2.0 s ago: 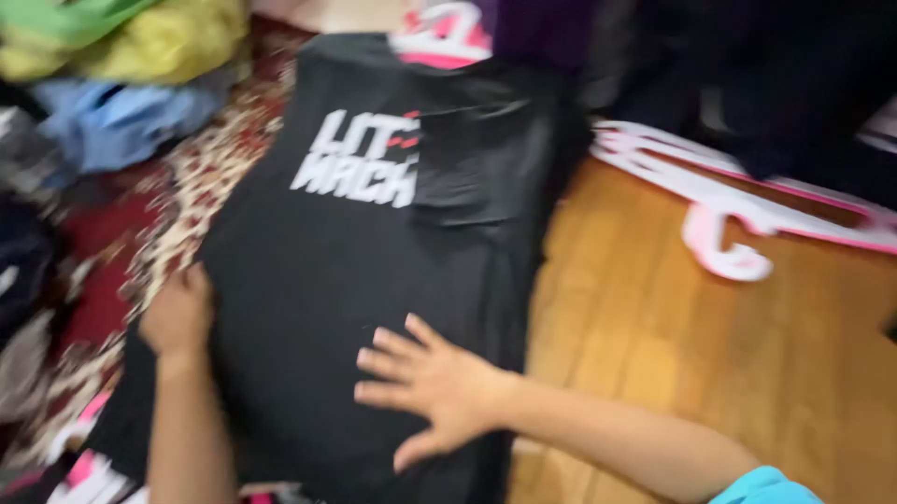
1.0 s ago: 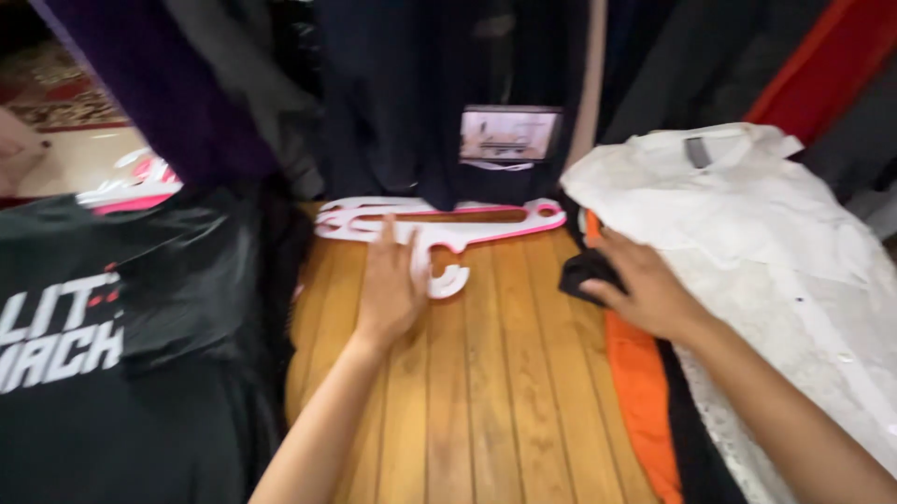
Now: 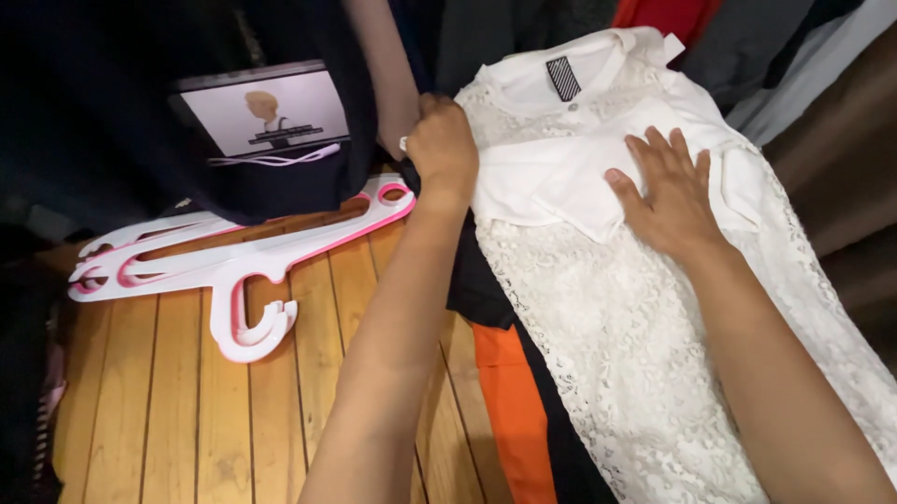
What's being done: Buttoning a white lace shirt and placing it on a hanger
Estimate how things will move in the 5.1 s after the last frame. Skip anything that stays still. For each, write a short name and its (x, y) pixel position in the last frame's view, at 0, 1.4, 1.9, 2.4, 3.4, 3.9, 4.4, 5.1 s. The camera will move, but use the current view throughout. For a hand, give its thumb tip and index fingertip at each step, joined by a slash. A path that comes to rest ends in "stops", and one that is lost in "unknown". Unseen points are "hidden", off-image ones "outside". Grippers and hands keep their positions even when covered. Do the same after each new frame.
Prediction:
white lace shirt: (652, 280) (645, 324) (519, 418) (318, 485) (332, 395) (362, 426) (347, 433) (360, 441)
left hand: (441, 114)/(446, 114) (446, 466)/(457, 397) outside/(254, 454) (45, 468)/(31, 407) outside (235, 457)/(205, 384) (158, 434)/(154, 387) (246, 426)/(215, 372)
right hand: (612, 170)/(630, 139) (610, 192)/(650, 192) (577, 222)/(625, 198) (448, 327)/(452, 270) (452, 215)/(446, 206) (334, 407)/(332, 350) (395, 336)/(389, 320) (334, 407)/(329, 347)

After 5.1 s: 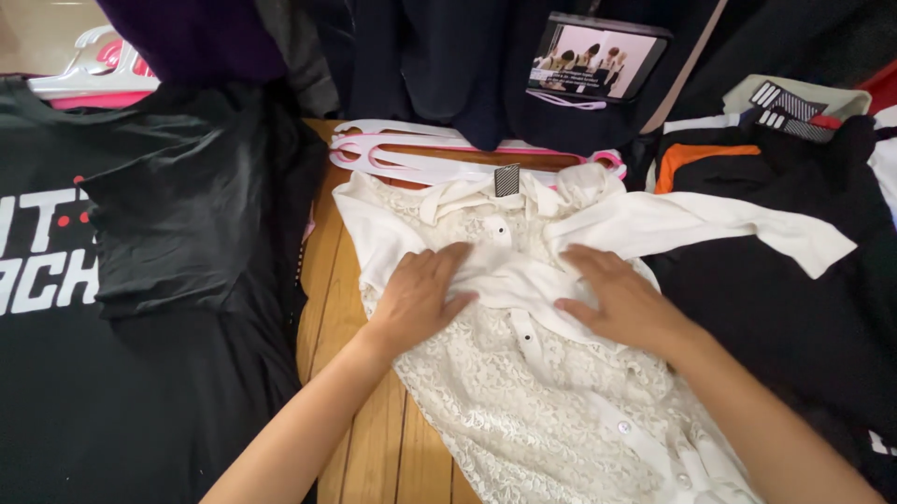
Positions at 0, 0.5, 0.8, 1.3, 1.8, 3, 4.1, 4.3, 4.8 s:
white lace shirt: (533, 350) (525, 342) (527, 345) (511, 341) (475, 352) (479, 334) (500, 389) (496, 366) (493, 363)
left hand: (472, 298)/(468, 246) (268, 213)/(268, 202) (522, 436)/(483, 371) (405, 338)/(421, 325) (375, 387)/(372, 382) (439, 210)/(435, 196) (435, 287)/(410, 271) (415, 249)/(397, 226) (417, 232)/(411, 230)
right hand: (563, 305)/(561, 258) (618, 270)/(610, 255) (613, 379)/(588, 332) (595, 373)/(568, 312) (577, 416)/(551, 384) (556, 246)/(552, 236) (611, 295)/(610, 277) (596, 269)/(608, 241) (576, 270)/(567, 248)

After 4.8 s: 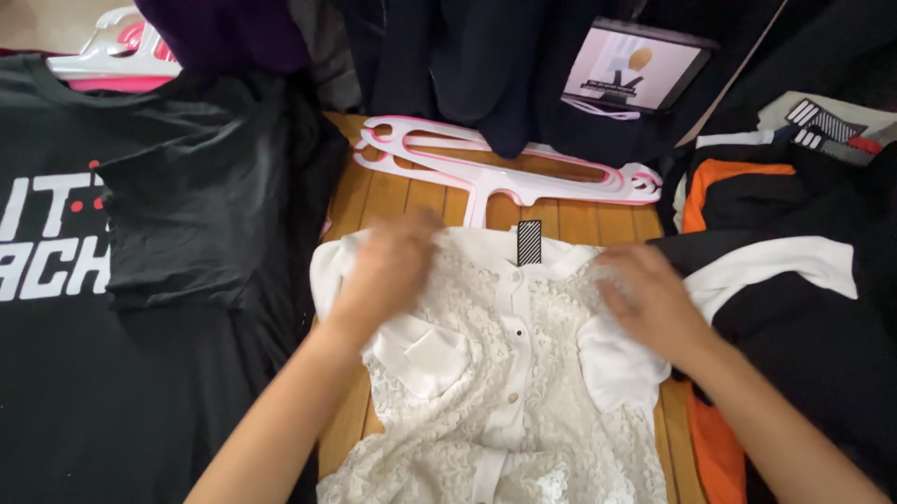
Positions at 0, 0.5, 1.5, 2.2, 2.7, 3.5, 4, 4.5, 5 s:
left hand: (439, 239)/(433, 235) (519, 289)/(517, 279) (524, 284)/(527, 276) (524, 286)/(531, 277) (525, 294)/(531, 281) (532, 309)/(532, 303) (525, 300)/(532, 292) (533, 302)/(544, 289) (530, 300)/(533, 288)
right hand: (601, 286)/(593, 263) (537, 298)/(531, 288) (542, 293)/(530, 283) (537, 292)/(528, 285) (539, 293)/(529, 287) (554, 321)/(546, 293) (545, 309)/(541, 288) (544, 302)/(539, 297) (546, 305)/(535, 302)

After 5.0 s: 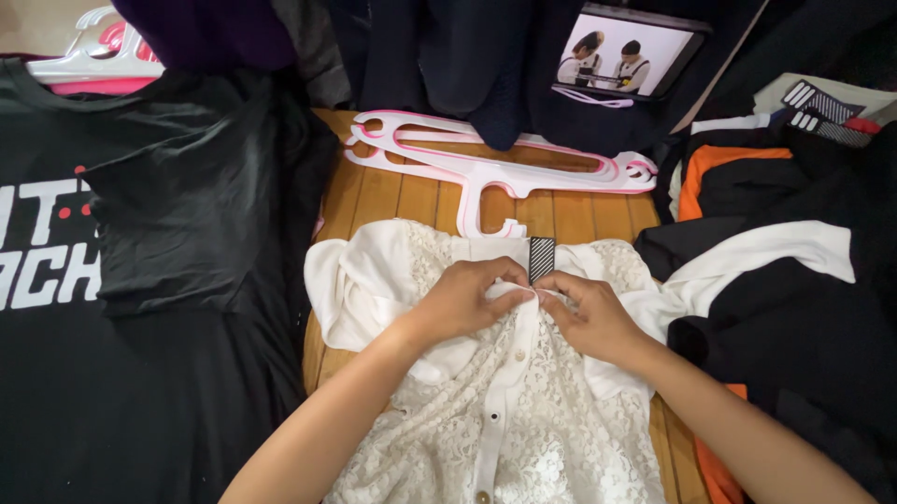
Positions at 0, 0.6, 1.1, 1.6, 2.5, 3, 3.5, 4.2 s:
left hand: (526, 295)/(529, 282) (527, 336)/(527, 324) (526, 293)/(528, 286) (530, 307)/(535, 297) (529, 302)/(538, 288) (505, 305)/(511, 297) (526, 323)/(523, 309) (529, 302)/(534, 288)
right hand: (543, 298)/(531, 295) (560, 278)/(555, 279) (551, 324)/(530, 266) (547, 313)/(541, 295) (544, 300)/(541, 293) (569, 273)/(561, 269) (590, 261)/(585, 252) (550, 303)/(541, 296)

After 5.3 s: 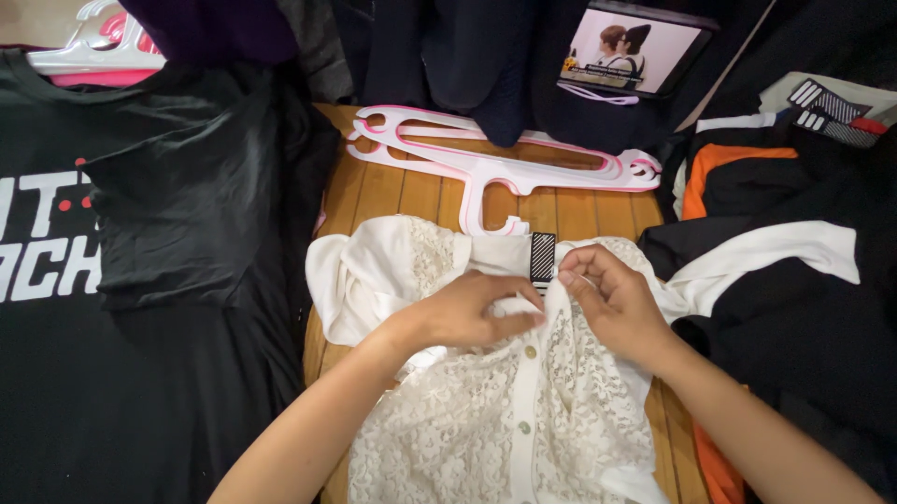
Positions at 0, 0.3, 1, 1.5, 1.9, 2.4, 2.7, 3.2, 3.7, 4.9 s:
white lace shirt: (516, 371) (513, 368) (517, 367) (518, 368) (517, 368) (519, 367) (514, 371) (517, 379) (515, 414) (513, 431)
left hand: (534, 329)/(538, 318) (526, 316)/(538, 308) (525, 308)/(530, 299) (528, 302)/(537, 291) (527, 304)/(534, 291) (524, 297)/(532, 285) (531, 332)/(538, 325) (517, 373)/(531, 354) outside/(467, 442) (396, 284)/(401, 273)
right hand: (565, 272)/(561, 264) (584, 266)/(577, 257) (548, 317)/(541, 304) (547, 311)/(542, 298) (549, 303)/(545, 292) (552, 297)/(548, 285) (570, 290)/(564, 276) (546, 382)/(541, 378) (619, 463)/(628, 464) (688, 324)/(673, 312)

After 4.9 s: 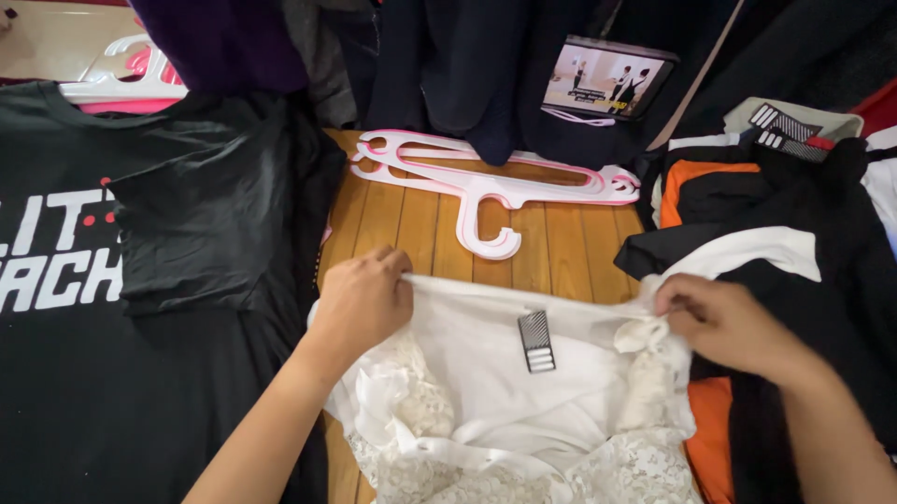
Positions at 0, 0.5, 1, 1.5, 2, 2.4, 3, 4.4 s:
white lace shirt: (512, 413) (502, 391) (486, 390) (486, 390) (486, 390) (486, 390) (505, 386) (504, 391)
white plastic hanger: (492, 182) (492, 182) (491, 191) (462, 214) (516, 243) (525, 255) (634, 281) (641, 287)
left hand: (400, 284)/(405, 275) (434, 286)/(442, 273) (456, 274)/(451, 254) (474, 295)/(495, 292) (474, 292)/(473, 313) (464, 300)/(464, 322) (404, 291)/(406, 278) (384, 292)/(401, 292)
right hand: (669, 317)/(655, 307) (522, 273)/(510, 254) (485, 265)/(501, 252) (456, 366)/(496, 358) (564, 274)/(488, 260) (546, 258)/(461, 255) (635, 290)/(665, 265) (629, 297)/(661, 267)

